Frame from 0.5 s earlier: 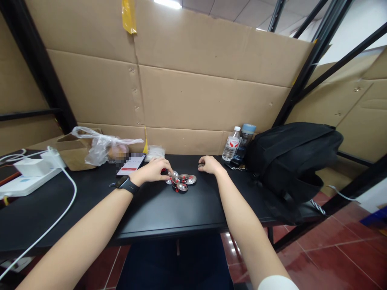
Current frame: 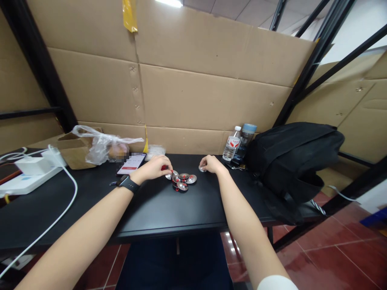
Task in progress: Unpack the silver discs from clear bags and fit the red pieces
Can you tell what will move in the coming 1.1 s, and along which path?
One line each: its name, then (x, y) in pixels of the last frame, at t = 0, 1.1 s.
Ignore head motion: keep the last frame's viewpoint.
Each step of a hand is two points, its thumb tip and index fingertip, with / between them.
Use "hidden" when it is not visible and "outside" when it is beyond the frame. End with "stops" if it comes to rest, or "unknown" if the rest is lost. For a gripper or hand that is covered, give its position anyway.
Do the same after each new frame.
silver disc: (169, 175) (177, 159)
left hand: (173, 172)/(171, 173) (174, 160)/(172, 157)
right hand: (204, 170)/(201, 168) (175, 167)/(175, 152)

